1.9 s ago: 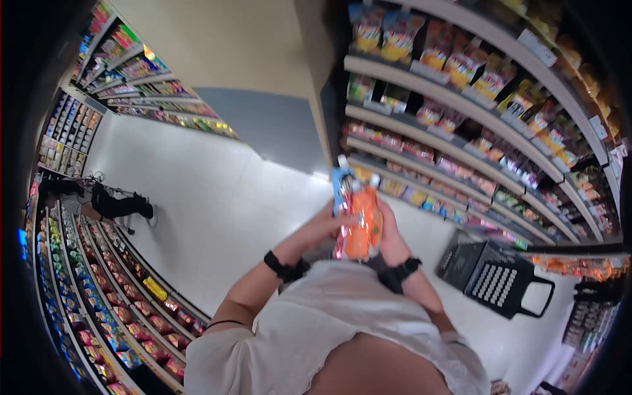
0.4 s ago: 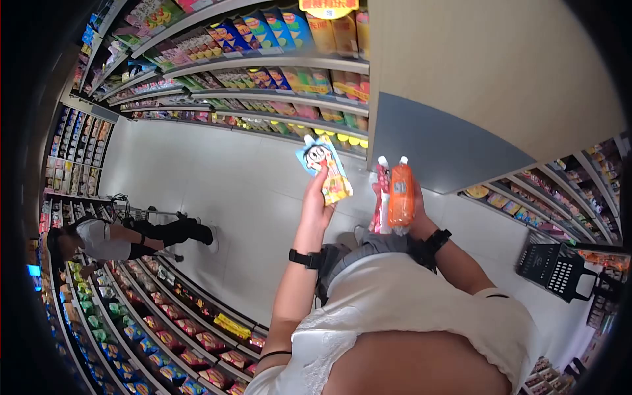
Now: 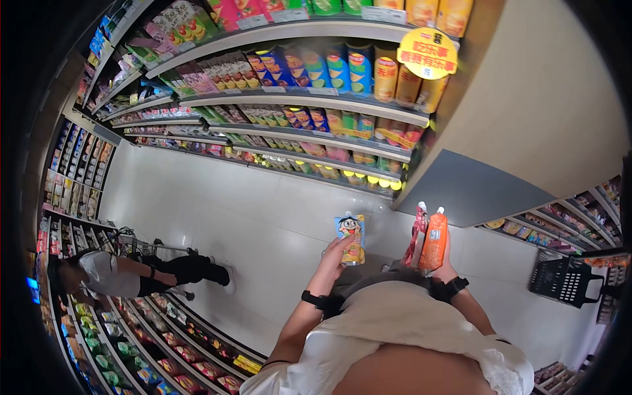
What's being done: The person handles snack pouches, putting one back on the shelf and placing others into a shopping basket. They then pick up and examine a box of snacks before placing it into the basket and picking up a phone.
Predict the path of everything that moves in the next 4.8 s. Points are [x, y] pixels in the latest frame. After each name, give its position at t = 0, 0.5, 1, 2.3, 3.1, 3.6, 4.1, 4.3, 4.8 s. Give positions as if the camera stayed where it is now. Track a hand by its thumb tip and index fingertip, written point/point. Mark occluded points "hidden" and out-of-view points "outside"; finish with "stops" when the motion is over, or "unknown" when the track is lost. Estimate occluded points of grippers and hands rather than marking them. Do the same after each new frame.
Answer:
blue and yellow cartoon pouch: [350, 238] [242, 215] [223, 177] [236, 169] [235, 231] [237, 231] [230, 228] [228, 230] [217, 230]
orange spouted pouch: [434, 241] [311, 220] [270, 173] [286, 289] [311, 374] [303, 375] [303, 370] stops
pink cartoon pouch: [417, 237] [295, 222] [255, 174] [280, 273] [309, 362] [302, 364] [300, 358] [298, 358] [296, 354]
left hand: [352, 235]/[355, 236] [241, 214]/[248, 212] [219, 173]/[227, 173] [234, 163]/[246, 163] [215, 213]/[237, 212] [220, 215]/[240, 214] [213, 212]/[231, 212] [212, 213]/[230, 212] [210, 227]/[220, 219]
right hand: [442, 223]/[425, 221] [314, 196]/[301, 200] [271, 152]/[264, 158] [296, 293]/[292, 276] [335, 370]/[318, 357] [325, 373]/[312, 359] [324, 365]/[309, 352] [325, 362]/[308, 348] [322, 354]/[305, 342]

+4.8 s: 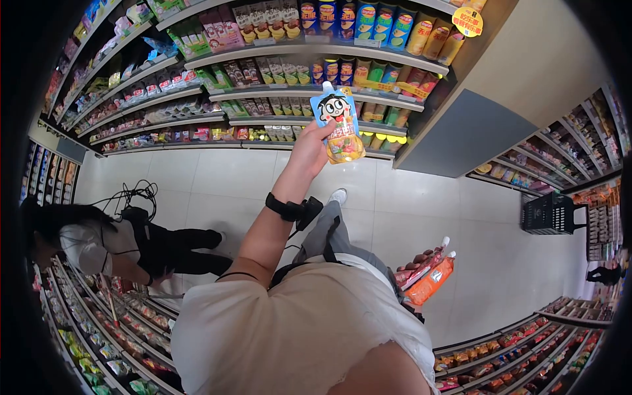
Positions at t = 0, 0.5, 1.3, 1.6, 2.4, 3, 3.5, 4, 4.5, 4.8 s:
blue and yellow cartoon pouch: [338, 125] [336, 126] [350, 128] [350, 131] [342, 138] [339, 148] [365, 151] [358, 152] [342, 156] [343, 156]
pink cartoon pouch: [422, 270] [424, 272] hidden hidden hidden [427, 272] [433, 276] [431, 276] stops
left hand: [333, 120]/[341, 114] [326, 117]/[336, 113] [338, 118]/[348, 115] [343, 119]/[351, 115] [344, 126]/[355, 118] [339, 116]/[385, 126] [370, 122]/[413, 138] [360, 121]/[408, 138] [336, 123]/[388, 142] [345, 128]/[384, 145]
right hand: [448, 255]/[434, 243] [446, 269]/[432, 258] unknown

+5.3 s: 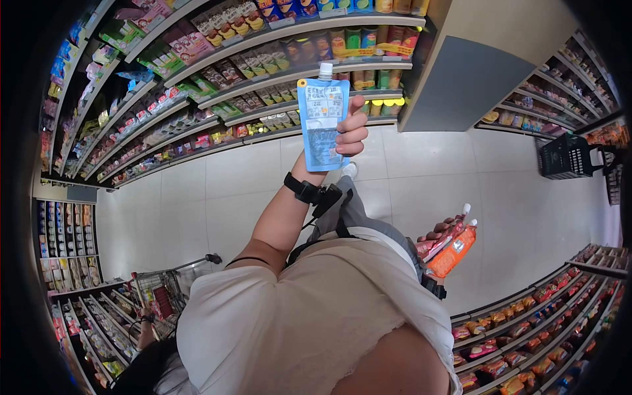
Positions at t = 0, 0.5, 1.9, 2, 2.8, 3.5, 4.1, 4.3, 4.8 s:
blue and yellow cartoon pouch: [323, 123] [335, 125] [368, 120] [391, 113] [474, 97] [535, 133] [570, 158] [574, 155] [580, 138]
orange spouted pouch: [451, 251] [454, 254] [464, 241] [473, 236] [508, 193] [552, 216] [576, 225] [586, 218] [595, 187]
pink cartoon pouch: [443, 240] [446, 242] [457, 230] [466, 225] [498, 183] [545, 206] [573, 216] [583, 210] [592, 180]
left hand: [329, 92]/[350, 107] [353, 99]/[353, 112] [350, 92]/[379, 97] [389, 96]/[400, 95] [475, 89]/[477, 93] [534, 126]/[535, 126] [571, 145]/[571, 151] [575, 141]/[577, 147] [578, 126]/[580, 131]
right hand: [470, 235]/[453, 221] [471, 238]/[456, 223] [481, 225]/[467, 212] [490, 223]/[477, 208] [512, 185]/[507, 170] [554, 208]/[550, 197] [577, 220]/[577, 208] [588, 216]/[588, 205] [596, 176]/[594, 169]

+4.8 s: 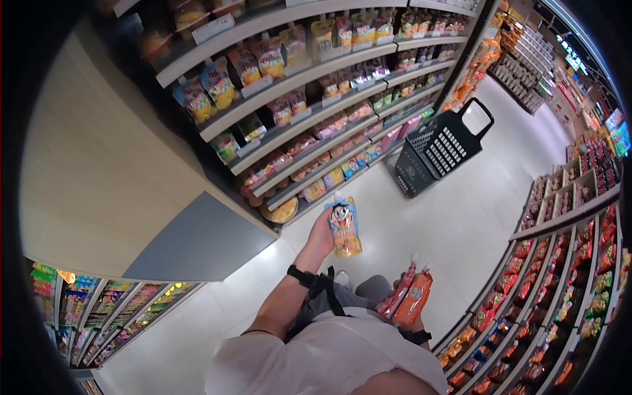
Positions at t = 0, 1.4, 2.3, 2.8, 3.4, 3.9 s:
blue and yellow cartoon pouch: [344, 227] [213, 265] [223, 270] [247, 264] [287, 258] [291, 252]
orange spouted pouch: [413, 299] [361, 243] [376, 257] [378, 256] [385, 257] [384, 255]
pink cartoon pouch: [398, 292] [347, 255] [359, 267] [356, 264] [362, 263] [362, 262]
left hand: [329, 207]/[343, 207] [194, 271]/[198, 243] [191, 279]/[207, 244] [224, 263]/[236, 241] [277, 249]/[283, 238] [280, 245]/[287, 231]
right hand: [421, 262]/[402, 262] [347, 228]/[340, 245] [364, 245]/[349, 262] [366, 229]/[351, 247] [375, 232]/[359, 243] [369, 241]/[354, 255]

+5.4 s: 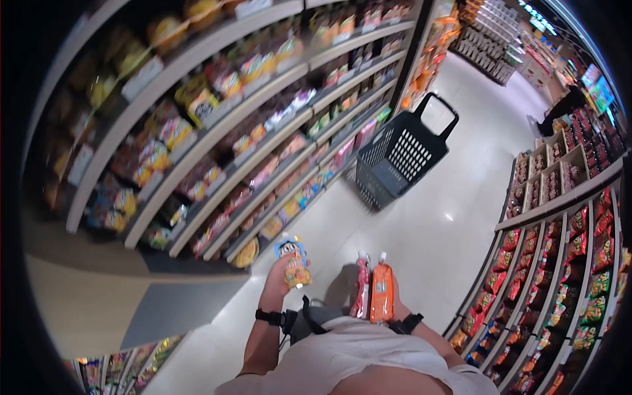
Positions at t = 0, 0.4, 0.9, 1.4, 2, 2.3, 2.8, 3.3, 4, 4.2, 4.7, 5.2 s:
blue and yellow cartoon pouch: [293, 262] [367, 184] [402, 116] [410, 74] [397, 39] [389, 41] hidden hidden hidden hidden [370, 58] [387, 44]
orange spouted pouch: [382, 292] [446, 231] [472, 206] [482, 155] [478, 113] [481, 110] [479, 102] [462, 88] [465, 99] [463, 99] stops
pink cartoon pouch: [360, 288] [430, 223] [460, 199] [470, 151] [469, 111] [474, 109] [471, 101] [454, 85] [457, 98] [456, 98] stops
left hand: [290, 253]/[299, 250] [373, 182]/[371, 180] [405, 112]/[404, 112] [413, 75]/[410, 72] [399, 43]/[398, 38] [392, 42]/[387, 43] [386, 45]/[380, 50] [391, 55]/[385, 51] [356, 50]/[353, 51] [357, 53]/[353, 53] [365, 56]/[360, 54] [392, 43]/[384, 49]
right hand: [384, 265]/[365, 271] [446, 211]/[432, 209] [472, 196]/[463, 187] [481, 153]/[470, 150] [476, 108]/[467, 105] [478, 105]/[470, 102] [474, 96]/[466, 95] [459, 79]/[452, 81] [462, 91]/[453, 96] [460, 93]/[452, 95] [457, 91]/[449, 91] [457, 90]/[449, 91]

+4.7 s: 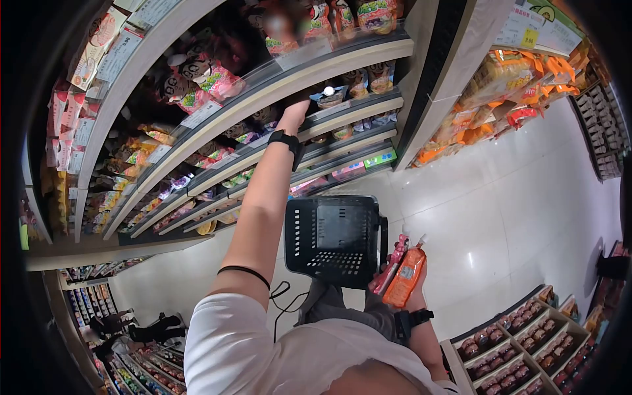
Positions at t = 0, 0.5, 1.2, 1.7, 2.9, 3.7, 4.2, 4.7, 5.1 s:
orange spouted pouch: [405, 276] [402, 278] [396, 262] [358, 284] [335, 286] [309, 300] [203, 309] [183, 318] [161, 298]
pink cartoon pouch: [390, 268] [386, 268] [382, 245] [336, 263] [347, 315] [291, 323] [218, 320] [191, 322] [167, 301]
left hand: [313, 95]/[310, 88] [328, 98]/[327, 100] [328, 119]/[308, 112] [336, 283]/[348, 266] [346, 352]/[326, 335] [279, 323]/[277, 327] [205, 323]/[214, 326] [181, 324]/[189, 317] [159, 303]/[166, 295]
right hand: [425, 255]/[393, 254] [420, 256]/[391, 254] [424, 245]/[402, 231] [371, 273]/[354, 257] [354, 292]/[338, 282] [306, 304]/[297, 291] [217, 313]/[216, 299] [186, 320]/[186, 311] [162, 298]/[164, 292]

